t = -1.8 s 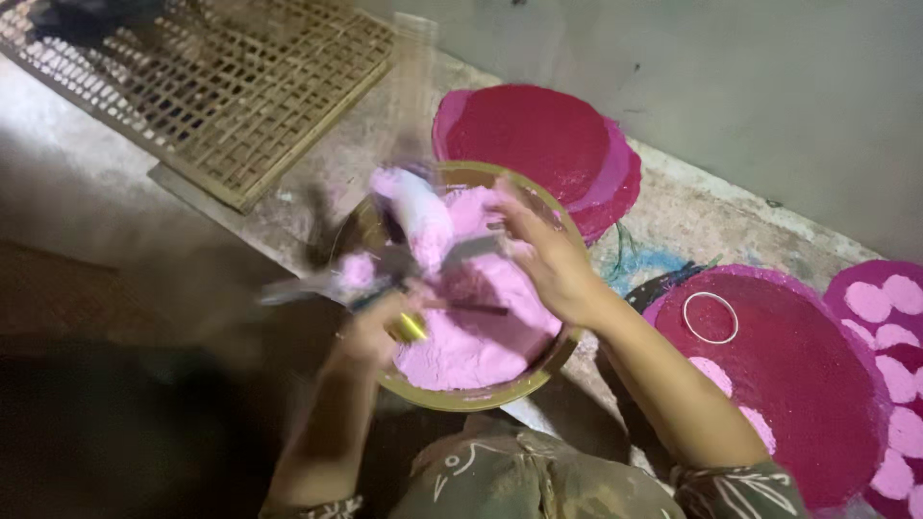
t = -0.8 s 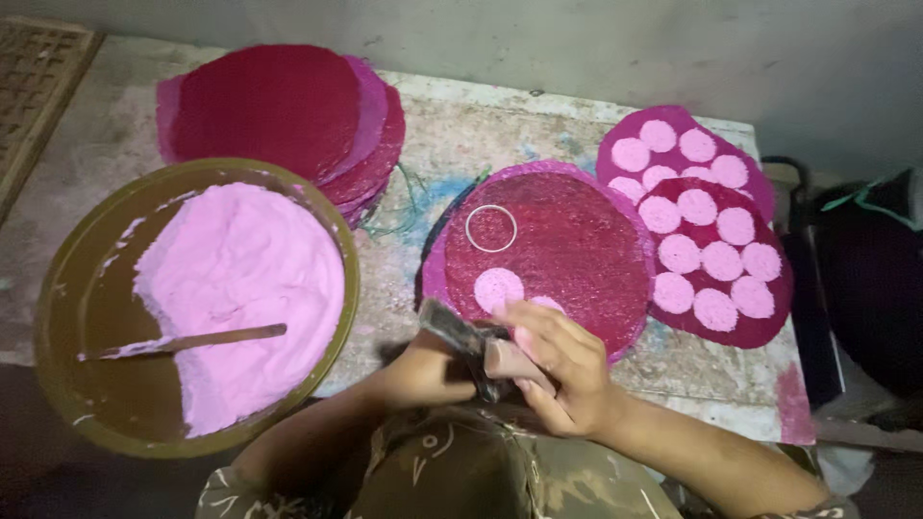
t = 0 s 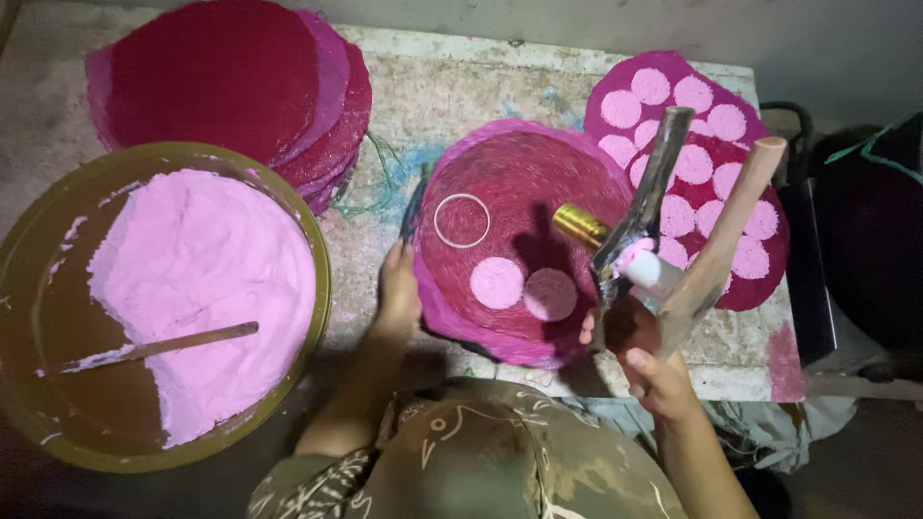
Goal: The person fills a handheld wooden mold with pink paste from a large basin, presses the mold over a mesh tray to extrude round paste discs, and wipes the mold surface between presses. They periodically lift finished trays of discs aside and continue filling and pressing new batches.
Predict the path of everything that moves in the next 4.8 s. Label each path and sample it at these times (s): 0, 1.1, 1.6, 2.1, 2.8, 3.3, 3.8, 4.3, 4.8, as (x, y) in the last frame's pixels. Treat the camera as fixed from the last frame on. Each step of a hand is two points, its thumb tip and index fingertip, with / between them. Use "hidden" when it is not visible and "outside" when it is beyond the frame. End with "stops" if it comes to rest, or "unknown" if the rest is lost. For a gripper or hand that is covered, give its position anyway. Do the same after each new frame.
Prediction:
wooden press mold with brass nozzle: (652, 268) (560, 271) (514, 252) (502, 254) (496, 253) (502, 231) (552, 234) (637, 228) (529, 213)
small white ring: (461, 221) (461, 221) (461, 221) (461, 221) (461, 221) (461, 221) (482, 267) (461, 219) (458, 221)
left hand: (410, 236)/(415, 225) (477, 233)/(463, 189) (413, 194)/(419, 176) (411, 185)/(415, 188) (408, 184)/(417, 185) (409, 158)/(422, 163) (472, 293)/(467, 224) (468, 258)/(447, 179) (433, 172)/(447, 147)
right hand: (634, 357)/(606, 298) (600, 340)/(551, 313) (567, 260)/(569, 313) (539, 265)/(548, 304) (528, 263)/(539, 296) (530, 252)/(540, 265) (604, 287)/(569, 271) (678, 291)/(617, 280) (579, 239)/(567, 279)

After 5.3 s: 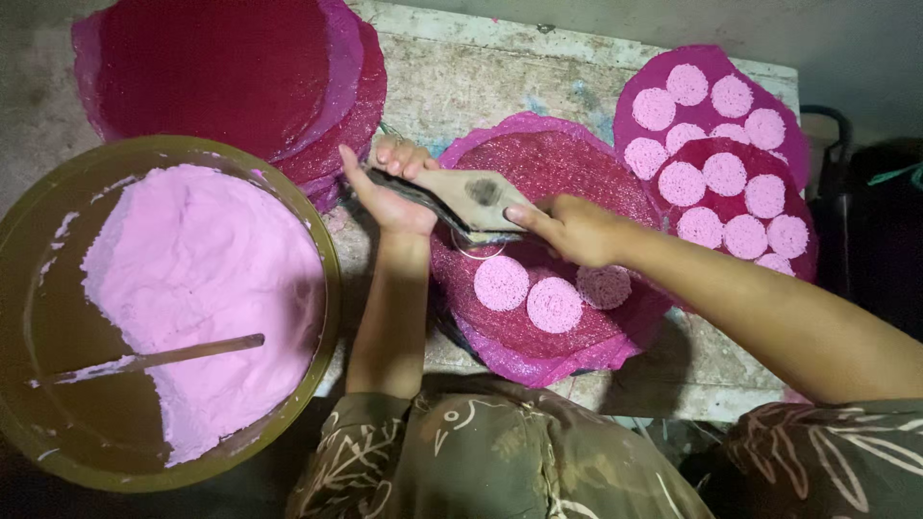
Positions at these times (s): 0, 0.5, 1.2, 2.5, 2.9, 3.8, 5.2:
wooden press mold with brass nozzle: (476, 202) (488, 190) (492, 190) (632, 199) (720, 250) (425, 511) (7, 391)
small white ring: (479, 235) (479, 235) (479, 235) (481, 227) (500, 176) (493, 175) (493, 175)
left hand: (338, 147)/(382, 163) (369, 124)/(404, 146) (375, 123)/(409, 140) (505, 245)/(466, 177) (547, 218)/(516, 119) (370, 516)/(389, 498) (59, 384)/(37, 379)
right hand: (513, 210)/(545, 249) (523, 202)/(544, 210) (528, 198)/(551, 223) (661, 243)/(620, 260) (722, 302)/(678, 306) outside/(464, 509) (115, 272)/(127, 262)

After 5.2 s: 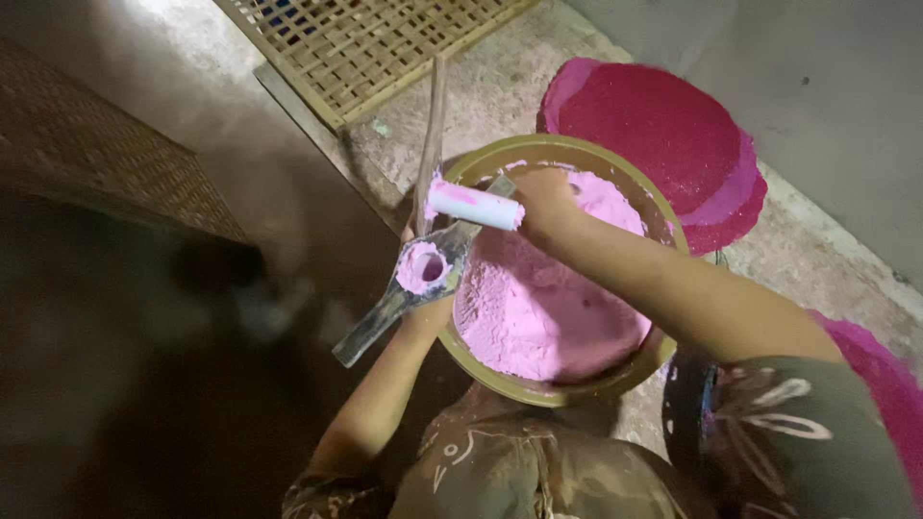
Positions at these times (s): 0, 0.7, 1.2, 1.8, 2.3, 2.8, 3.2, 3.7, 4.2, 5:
wooden press mold with brass nozzle: (430, 234) (426, 221) (530, 265) (535, 258) (525, 232) (547, 222) (546, 248) (530, 261) (564, 282) (470, 228)
long wooden spatula: hidden (536, 310) (625, 277) (590, 275) (625, 272) (620, 287) (632, 318) (641, 316) (688, 345) (620, 290)
left hand: (453, 252)/(448, 240) (456, 242)/(422, 207) (532, 280)/(519, 238) (544, 269)/(548, 240) (545, 258)/(539, 234) (559, 264)/(532, 183) (557, 268)/(534, 193) (533, 287)/(532, 284) (558, 307)/(574, 260) (483, 261)/(486, 238)
right hand: (519, 213)/(526, 211) (555, 313)/(572, 304) (648, 293)/(636, 277) (625, 306)/(612, 285) (658, 316)/(649, 282) (624, 318)/(618, 283) (633, 329)/(612, 313) (682, 357)/(673, 330) (603, 327)/(607, 312) (660, 340)/(652, 313)

